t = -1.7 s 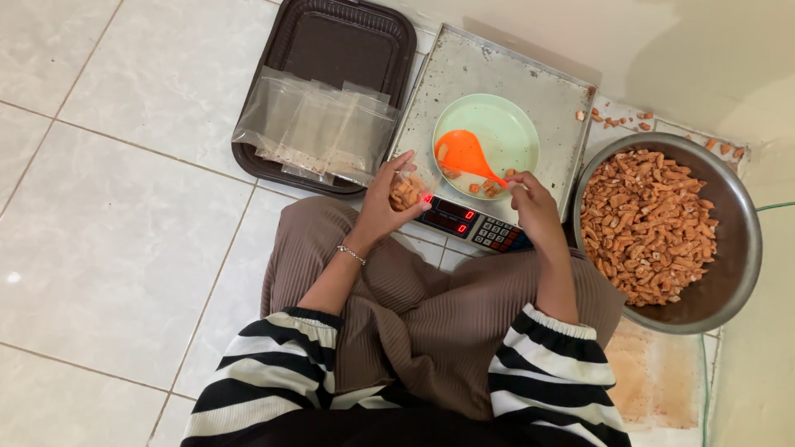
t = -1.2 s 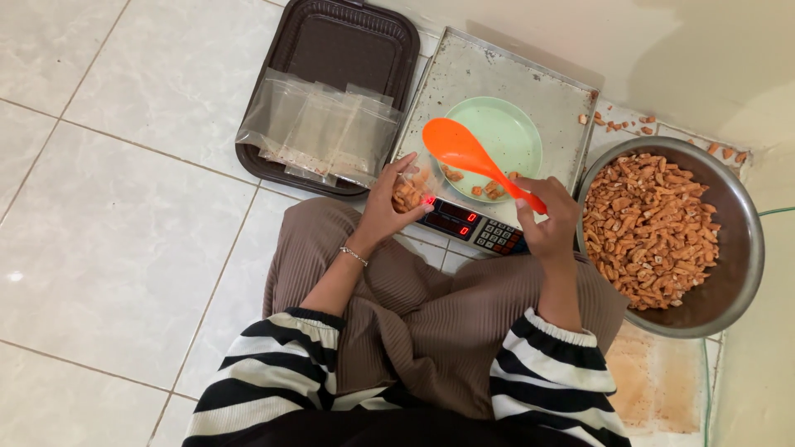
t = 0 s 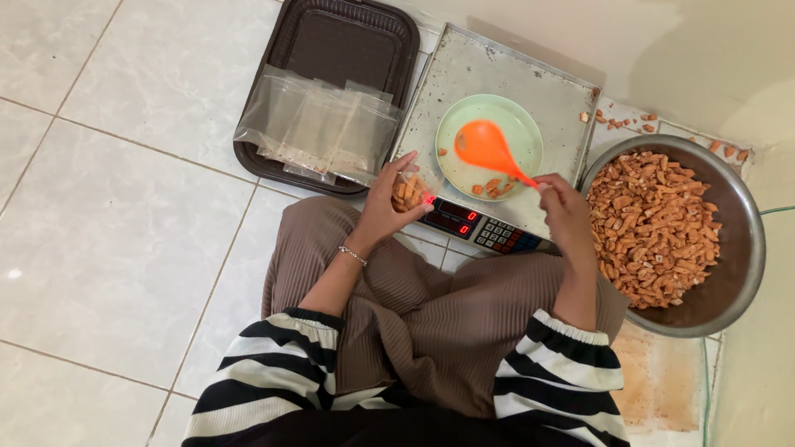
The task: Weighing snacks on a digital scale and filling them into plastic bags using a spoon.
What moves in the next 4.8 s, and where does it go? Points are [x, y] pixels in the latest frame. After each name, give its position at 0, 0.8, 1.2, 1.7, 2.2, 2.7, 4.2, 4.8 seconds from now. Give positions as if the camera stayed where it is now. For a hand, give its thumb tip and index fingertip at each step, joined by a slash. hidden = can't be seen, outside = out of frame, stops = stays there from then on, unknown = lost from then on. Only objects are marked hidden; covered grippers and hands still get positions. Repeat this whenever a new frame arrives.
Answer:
orange plastic spoon: [494, 154] [471, 155] [483, 152] [510, 144] [526, 187] [499, 169] [490, 145] [517, 128]
right hand: [546, 189]/[530, 185] [510, 188]/[503, 183] [529, 186]/[516, 185] [554, 193]/[547, 174] [573, 216]/[572, 208] [552, 198]/[541, 195] [534, 185]/[522, 179] [545, 180]/[542, 166]

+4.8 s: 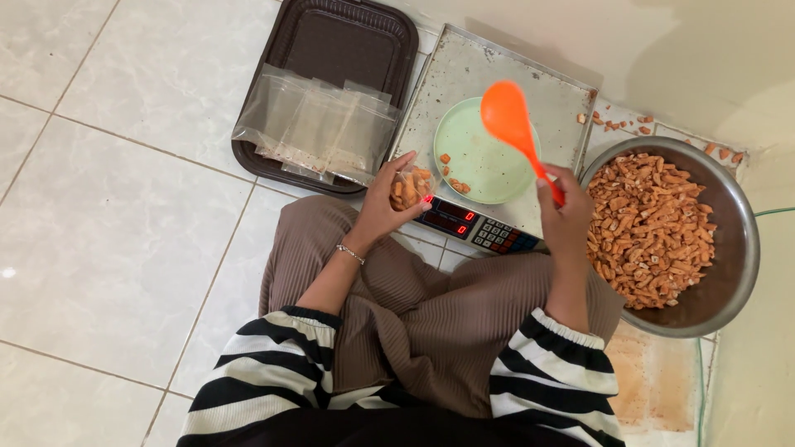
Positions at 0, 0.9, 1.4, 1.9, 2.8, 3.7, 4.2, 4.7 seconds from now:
orange plastic spoon: [515, 129] [484, 141] [498, 163] [479, 170] [473, 168] [475, 163] [481, 150] [572, 103]
small clear plastic bag of snacks: [411, 187] [409, 188] [410, 185] [373, 177] [412, 190] [411, 191] [411, 189] [401, 200]
left hand: [434, 208]/[414, 152] [432, 208]/[413, 151] [432, 209]/[413, 152] [405, 189]/[350, 148] [436, 210]/[418, 155] [435, 211]/[418, 156] [433, 210]/[415, 155] [409, 206]/[408, 149]
right hand: [544, 180]/[540, 166] [527, 191]/[521, 175] [531, 198]/[530, 190] [521, 198]/[514, 195] [513, 206]/[512, 187] [521, 186]/[506, 191] [528, 190]/[517, 178] [575, 183]/[553, 188]

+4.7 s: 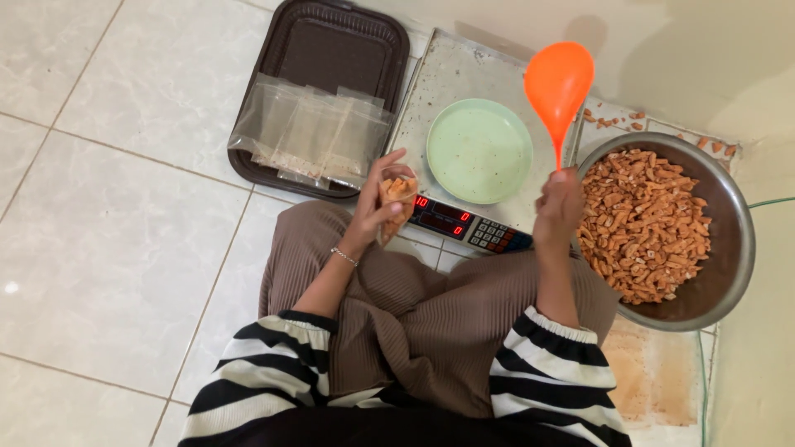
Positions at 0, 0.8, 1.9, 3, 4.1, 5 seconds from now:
orange plastic spoon: [559, 102] [535, 117] [509, 115] [586, 110] [522, 113] [547, 115]
small clear plastic bag of snacks: [396, 201] [489, 174] [490, 163] [475, 195] [475, 195] [473, 223]
left hand: [403, 207]/[402, 151] [485, 199]/[475, 151] [474, 206]/[455, 149] [454, 183]/[448, 177] [476, 216]/[469, 172] [476, 201]/[476, 195]
right hand: [566, 179]/[545, 185] [470, 202]/[512, 199] [480, 207]/[522, 201] [509, 182]/[545, 197] [467, 206]/[511, 203] [479, 193]/[519, 200]

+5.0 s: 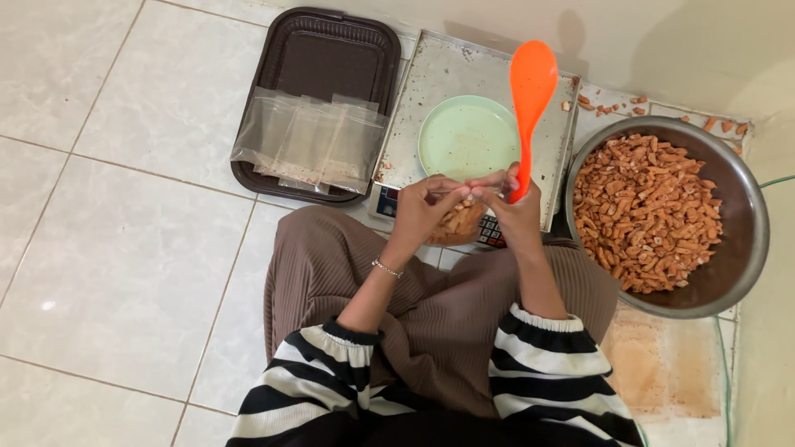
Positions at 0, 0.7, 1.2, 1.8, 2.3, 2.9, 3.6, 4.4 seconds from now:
orange plastic spoon: [530, 104] [497, 112] [595, 127] [710, 310] [688, 285] [659, 236] [629, 263] [673, 235]
small clear plastic bag of snacks: [458, 216] [438, 238] [395, 175] [412, 90] [397, 90] [386, 73] stops
left hand: [467, 195]/[467, 189] [431, 202]/[444, 198] [403, 206]/[400, 174] [402, 102]/[395, 88] [390, 93]/[385, 70] [583, 265]/[553, 245] [553, 235]/[534, 232] [560, 241]/[531, 229]
right hand: [469, 187]/[509, 191] [460, 206]/[501, 205] [585, 193]/[564, 211] [643, 360]/[615, 360] [623, 330]/[595, 333] [716, 296]/[696, 282] [661, 270]/[656, 275] [691, 254]/[690, 256]

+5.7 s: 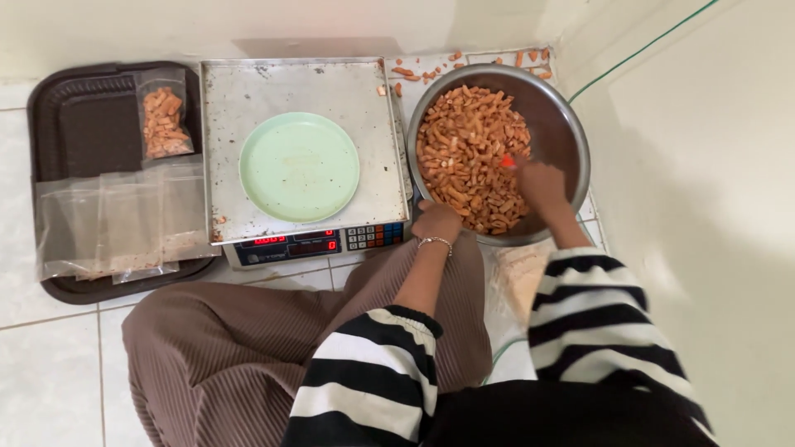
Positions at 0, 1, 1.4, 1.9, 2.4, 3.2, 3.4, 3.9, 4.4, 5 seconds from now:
orange plastic spoon: [508, 161] [487, 190] [551, 149] [505, 174] [556, 190] [548, 158] [517, 218] [518, 187] [455, 204] [530, 134]
right hand: [522, 169]/[518, 164] [492, 194]/[492, 191] [591, 170]/[587, 168] [518, 182]/[515, 177] [591, 186]/[593, 195] [587, 168]/[584, 165] [532, 221]/[537, 215] [541, 201]/[540, 205] [466, 214]/[469, 217] [554, 155]/[559, 149]

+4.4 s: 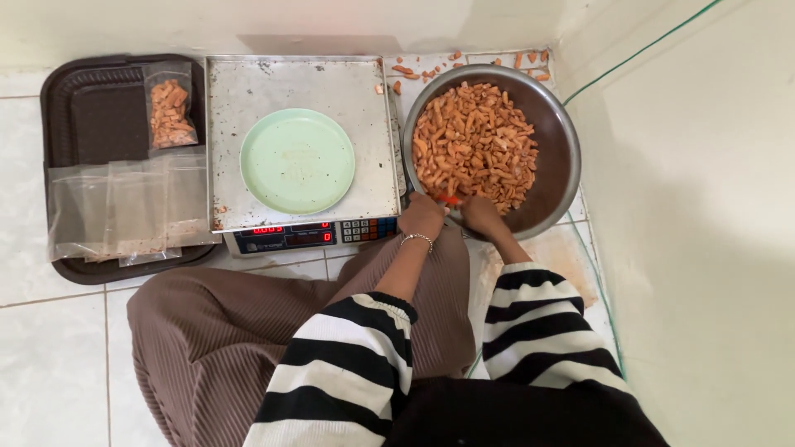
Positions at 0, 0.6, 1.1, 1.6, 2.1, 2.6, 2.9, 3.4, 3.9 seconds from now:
orange plastic spoon: [450, 200] [524, 132] [515, 163] [503, 149] [523, 131] [510, 139] [525, 128] [505, 138] [500, 136]
right hand: [460, 210]/[463, 213] [547, 154]/[553, 148] [541, 175]/[551, 173] [524, 163]/[522, 160] [542, 140]/[541, 147] [554, 143]/[541, 135] [554, 130]/[556, 129] [544, 134]/[529, 125] [504, 146]/[506, 141]

